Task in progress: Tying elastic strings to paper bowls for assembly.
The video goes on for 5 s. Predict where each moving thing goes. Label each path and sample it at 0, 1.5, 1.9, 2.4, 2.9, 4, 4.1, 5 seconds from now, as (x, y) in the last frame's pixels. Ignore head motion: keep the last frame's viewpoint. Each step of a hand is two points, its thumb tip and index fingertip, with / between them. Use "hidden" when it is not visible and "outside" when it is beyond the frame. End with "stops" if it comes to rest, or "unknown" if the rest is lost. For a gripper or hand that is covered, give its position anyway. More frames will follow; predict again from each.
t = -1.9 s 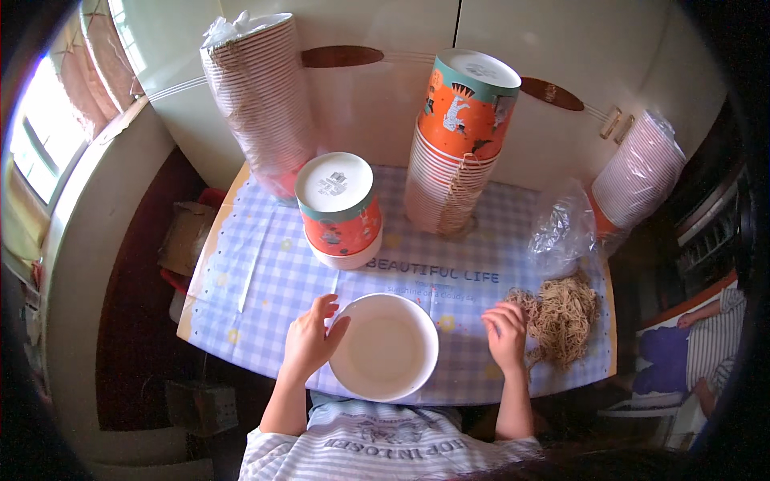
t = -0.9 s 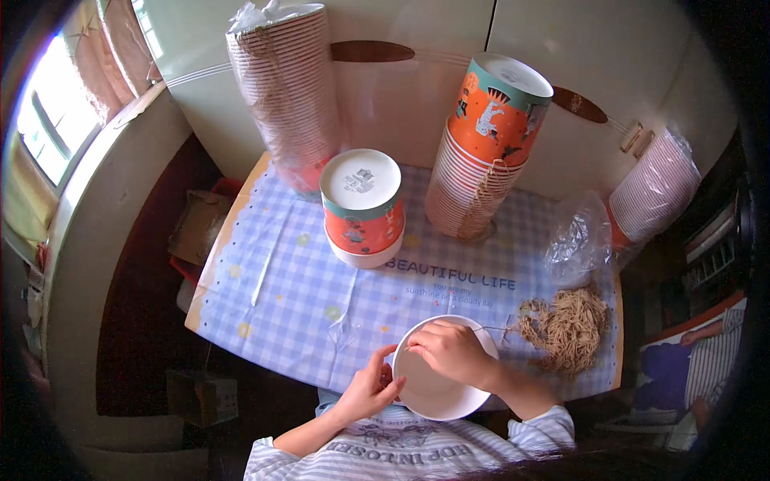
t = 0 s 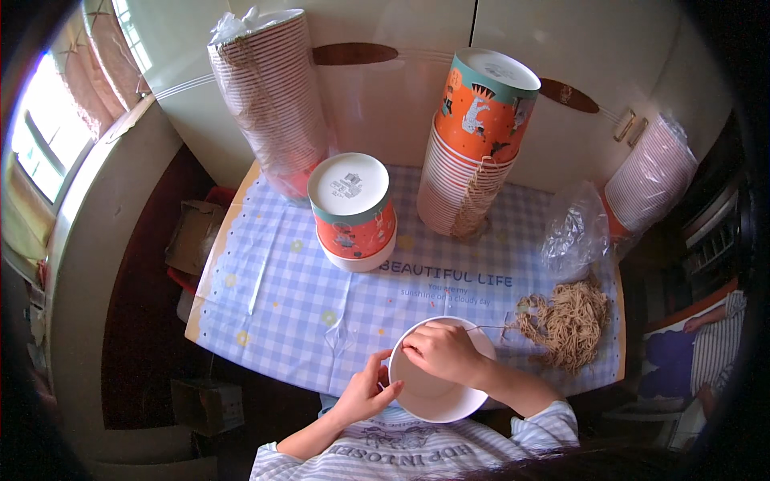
single tan elastic string: (481, 326) (400, 337) (435, 328) (437, 332) (409, 338) (397, 342) (396, 344) (390, 342)
small clump of tan strings: (529, 314) (511, 324) (496, 313) (521, 288) (518, 294) stops
left hand: (402, 381)/(392, 352) (358, 367)/(362, 367) (372, 374)/(380, 371) (375, 371)/(378, 369) (367, 349)/(369, 349) (384, 350)/(385, 347) (384, 349)/(385, 347) (384, 346)/(377, 339)
right hand: (408, 348)/(409, 345) (400, 348)/(396, 340) (501, 287)/(501, 283) (535, 290)/(540, 273) (409, 355)/(405, 342) (402, 345)/(396, 340) (400, 350)/(396, 344) (392, 350)/(392, 345)

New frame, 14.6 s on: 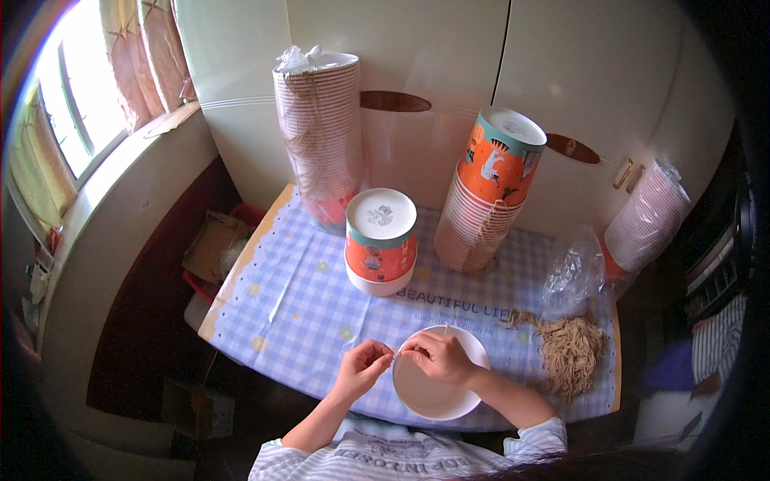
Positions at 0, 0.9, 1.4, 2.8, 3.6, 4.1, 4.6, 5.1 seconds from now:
white paper bowl: (440, 373) (440, 373) (440, 373) (440, 373) (442, 371) (433, 338) (420, 322) (421, 323)
single tan elastic string: (401, 354) (402, 353) (402, 353) (405, 360) (381, 358) (370, 376) (387, 381) (397, 391)
left hand: (390, 354)/(390, 353) (394, 352)/(394, 349) (392, 351)/(392, 349) (399, 366)/(397, 354) (373, 357)/(372, 353) (359, 369)/(358, 367) (378, 379)/(379, 373) (392, 390)/(396, 388)
right hand: (406, 354)/(408, 349) (406, 355)/(408, 351) (406, 356)/(408, 351) (406, 362)/(406, 357) (383, 427)/(378, 418) (405, 411)/(398, 411) (392, 417)/(389, 406) (385, 429)/(384, 428)

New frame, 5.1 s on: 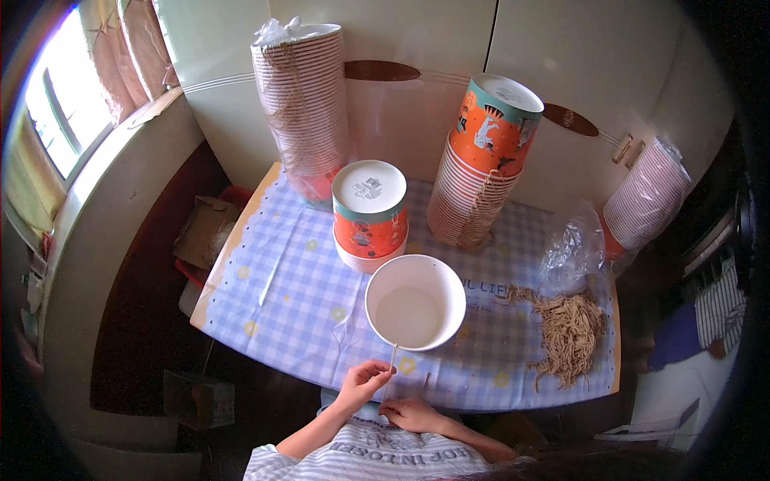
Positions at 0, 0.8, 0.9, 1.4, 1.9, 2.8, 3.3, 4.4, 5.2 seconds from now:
white paper bowl: (415, 302) (415, 302) (415, 302) (415, 302) (414, 302) (426, 318) (444, 348) stops
single tan elastic string: (392, 373) (389, 375) (389, 377) (388, 379) (387, 377) (494, 384) (503, 346) (411, 350) (407, 326)
left hand: (387, 373)/(391, 370) (391, 362)/(395, 362) (393, 357)/(396, 358) (392, 347)/(396, 349) (393, 348)/(394, 350) (401, 369)/(415, 359) (458, 387)/(453, 366) (403, 357)/(396, 353) (392, 328)/(393, 323)
right hand: (382, 413)/(381, 411) (382, 419)/(381, 418) (382, 418)/(384, 417) (387, 424)/(387, 421) (391, 426)/(391, 421) (565, 389)/(559, 377) (557, 341)/(549, 299) (413, 359)/(405, 343) (413, 328)/(413, 324)

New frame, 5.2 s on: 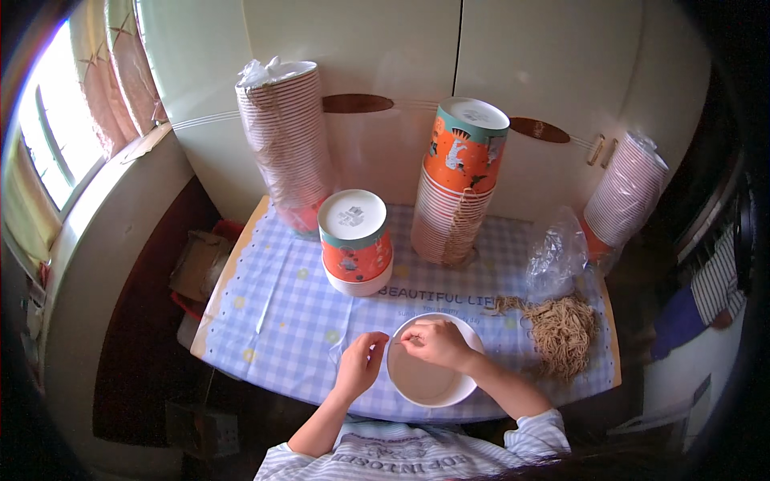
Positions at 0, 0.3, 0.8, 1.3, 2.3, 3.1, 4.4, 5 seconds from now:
white paper bowl: (434, 360) (435, 359) (435, 360) (433, 360) (420, 335) stops
single tan elastic string: (398, 342) (398, 342) (396, 342) (392, 342) (405, 344) (410, 351) (392, 340) (420, 330)
left hand: (383, 345)/(385, 340) (382, 345)/(387, 339) (382, 349)/(388, 339) (381, 347)/(386, 342) (356, 371)/(359, 372) (387, 358)/(389, 349) (375, 358)/(374, 353) (378, 367)/(375, 348)
right hand: (404, 343)/(404, 340) (405, 342)/(405, 340) (403, 342)/(401, 339) (398, 343)/(395, 340) (413, 358)/(403, 346) (403, 359)/(402, 344) (388, 382)/(385, 369) (385, 367)/(381, 334)

